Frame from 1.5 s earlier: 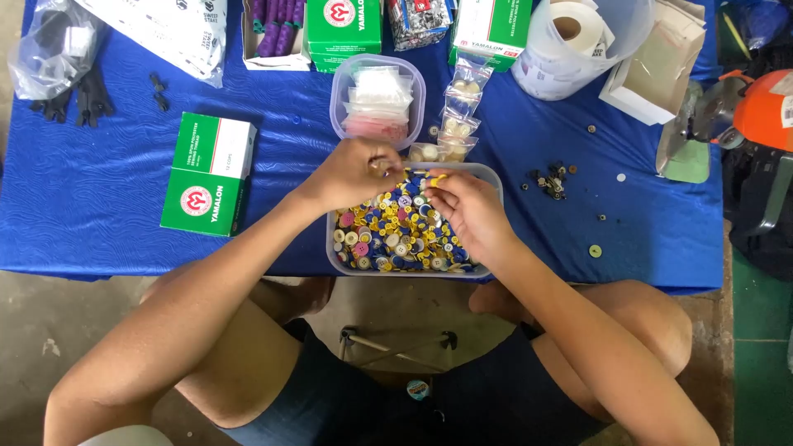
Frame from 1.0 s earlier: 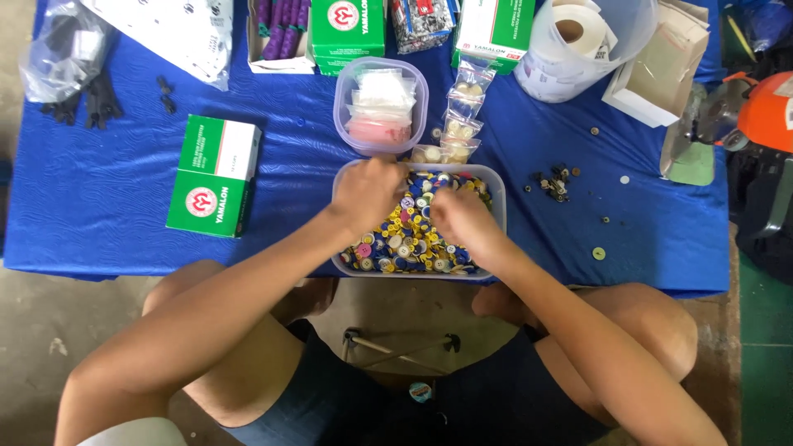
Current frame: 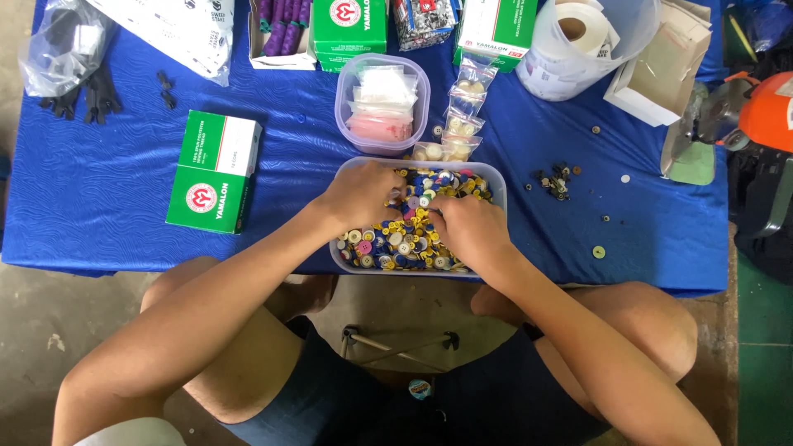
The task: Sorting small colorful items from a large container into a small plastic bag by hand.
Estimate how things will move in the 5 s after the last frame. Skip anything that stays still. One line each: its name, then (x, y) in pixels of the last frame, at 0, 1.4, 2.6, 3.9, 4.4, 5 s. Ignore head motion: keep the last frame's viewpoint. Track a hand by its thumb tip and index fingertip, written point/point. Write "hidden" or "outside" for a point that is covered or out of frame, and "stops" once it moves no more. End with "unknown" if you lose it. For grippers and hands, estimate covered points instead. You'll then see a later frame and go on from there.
small clear bag of yellow buttons: (396, 196) (399, 188) (395, 178) (395, 169) (400, 174) (407, 179)
bunch of yellow buttons: hidden (423, 194) (426, 187) (431, 176) (445, 206) (451, 194)
left hand: (401, 213)/(398, 198) (419, 200)/(423, 195) (420, 191)/(419, 182) (423, 175)/(431, 175) (437, 205)/(453, 199) (428, 196)/(425, 167)
right hand: (435, 214)/(433, 205) (429, 205)/(421, 203) (435, 197)/(426, 190) (447, 188)/(439, 182) (455, 176)/(434, 189) (461, 189)/(441, 192)

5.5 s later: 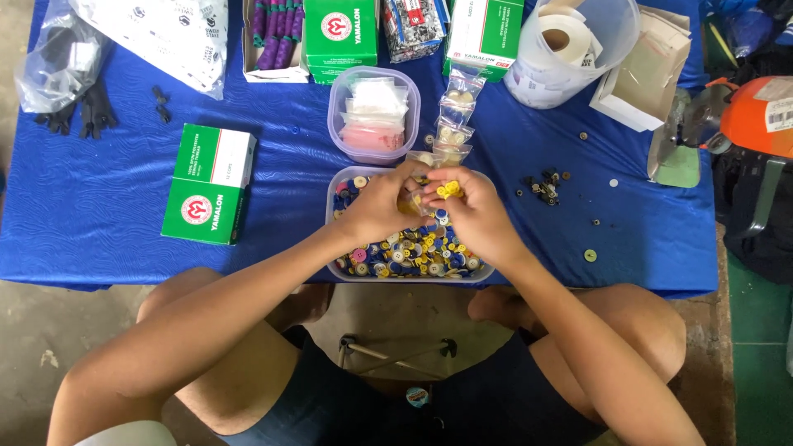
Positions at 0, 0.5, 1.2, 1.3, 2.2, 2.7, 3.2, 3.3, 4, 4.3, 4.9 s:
small clear bag of yellow buttons: (413, 201) (413, 202) (414, 195) (413, 183) (402, 169) (388, 150) (379, 144) (377, 138) (374, 142) (371, 146) (408, 188)
bunch of yellow buttons: (449, 190) (428, 192) hidden hidden hidden hidden hidden hidden hidden hidden hidden
left hand: (435, 221)/(438, 175) (432, 216)/(427, 181) (435, 212)/(433, 177) (433, 194)/(430, 169) (424, 175)/(427, 155) (384, 128)/(409, 124) (378, 120)/(387, 124) (401, 135)/(393, 128) (395, 143)/(388, 131) (397, 158)/(389, 128) (428, 198)/(423, 177)
right hand: (447, 200)/(429, 172) (434, 199)/(416, 177) (429, 187)/(429, 174) (446, 179)/(443, 166) (455, 174)/(455, 152) (396, 227)/(392, 213) (379, 227)/(385, 212) (380, 223)/(381, 212) (386, 208)/(381, 204) (392, 198)/(387, 194) (423, 188)/(419, 172)

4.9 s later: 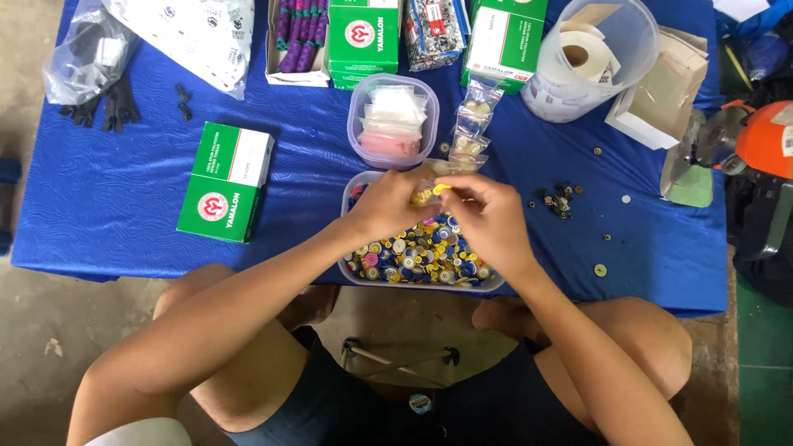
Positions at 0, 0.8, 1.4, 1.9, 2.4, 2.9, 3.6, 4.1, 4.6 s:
small clear bag of yellow buttons: (425, 195) (390, 145) (401, 162) (408, 178) (402, 174) (420, 203) stops
yellow button: hidden hidden hidden hidden (443, 180) hidden hidden (434, 197) (439, 196)
left hand: (445, 205)/(441, 184) (403, 138)/(409, 150) (419, 165)/(413, 163) (435, 185)/(435, 177) (424, 182)/(431, 179) (430, 216)/(434, 196) (442, 217)/(446, 198) (442, 213)/(448, 192) (450, 214)/(455, 185)
right hand: (441, 194)/(438, 179) (396, 234)/(379, 221) (391, 220)/(386, 211) (431, 199)/(430, 186) (437, 191)/(441, 176) (439, 201)/(429, 194) (438, 209)/(429, 193) (444, 197)/(431, 187) (445, 192)/(433, 182)

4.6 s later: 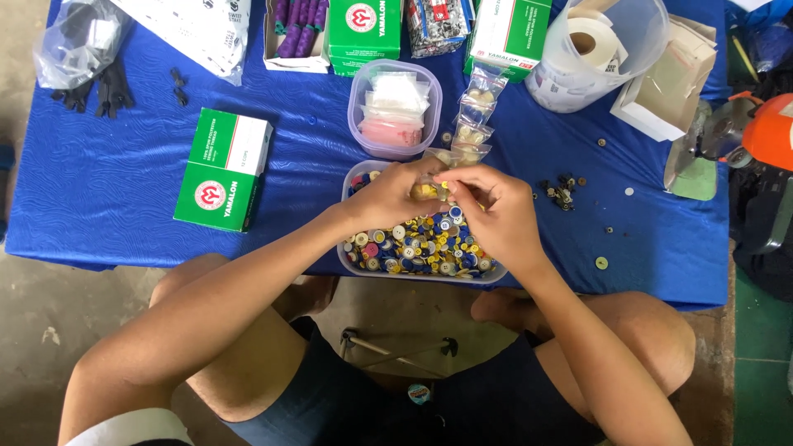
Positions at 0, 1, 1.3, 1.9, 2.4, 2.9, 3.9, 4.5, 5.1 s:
small clear bag of yellow buttons: (428, 191) (425, 193) (425, 196) (420, 186) (417, 186) (419, 189) (426, 192) (412, 173) (411, 202)
left hand: (454, 205)/(459, 175) (439, 206)/(441, 192) (440, 211)/(450, 187) (435, 197)/(445, 182) (434, 196)/(442, 182) (433, 201)/(440, 188) (449, 202)/(452, 195) (425, 174)/(426, 183) (415, 216)/(413, 207)
right hand: (450, 182)/(437, 171) (444, 196)/(442, 195) (442, 202)/(436, 200) (462, 177)/(457, 175) (459, 200)/(452, 188) (463, 195)/(451, 185) (445, 193)/(436, 173) (440, 212)/(431, 210) (435, 218)/(439, 215)

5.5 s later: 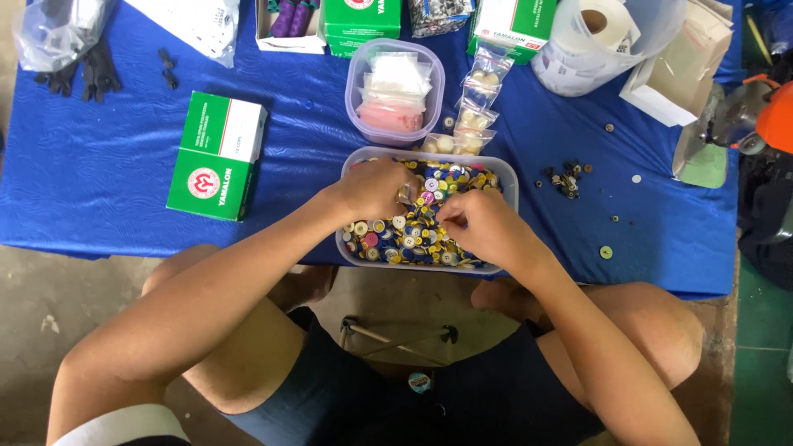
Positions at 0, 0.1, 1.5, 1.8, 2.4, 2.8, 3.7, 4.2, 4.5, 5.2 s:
small clear bag of yellow buttons: (406, 193) (407, 193) (409, 199) (408, 189) (415, 172) (414, 169) (422, 178) (428, 200) (427, 193) (440, 175)
left hand: (406, 211)/(412, 201) (405, 211)/(411, 201) (405, 212)/(400, 203) (413, 201)/(417, 199) (434, 183)/(437, 179) (442, 187)/(442, 178) (445, 194)/(432, 179) (456, 213)/(446, 193) (448, 206)/(438, 192) (461, 189)/(464, 172)
right hand: (445, 219)/(437, 214) (446, 223)/(436, 217) (441, 232)/(439, 228) (445, 214)/(444, 207) (437, 193)/(439, 186) (451, 194)/(442, 176) (449, 178)/(447, 167) (435, 199)/(423, 188) (434, 200)/(418, 188) (454, 176)/(454, 166)

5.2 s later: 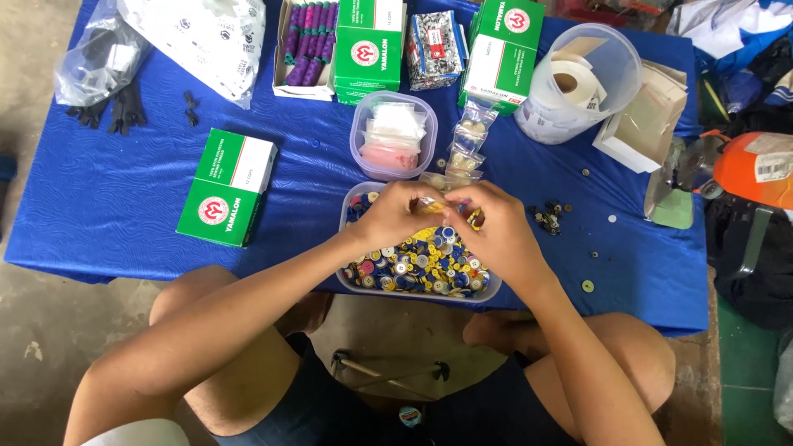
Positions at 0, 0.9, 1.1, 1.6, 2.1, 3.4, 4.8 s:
small clear bag of yellow buttons: (434, 207) (457, 128) (462, 136) (438, 170) stops
empty clear zip bag: hidden hidden hidden hidden (404, 138) (480, 211) (444, 200)
left hand: (452, 221)/(455, 206) (387, 157)/(395, 128) (390, 156)/(393, 143) (392, 135)/(393, 141) (398, 122)/(403, 132) (439, 194)/(447, 191) (428, 202)/(425, 191)
right hand: (446, 209)/(446, 200) (480, 128)/(483, 124) (480, 137)/(483, 133) (457, 169)/(459, 166) (441, 159)/(444, 153) (490, 173)/(458, 177) (471, 199)/(473, 192)

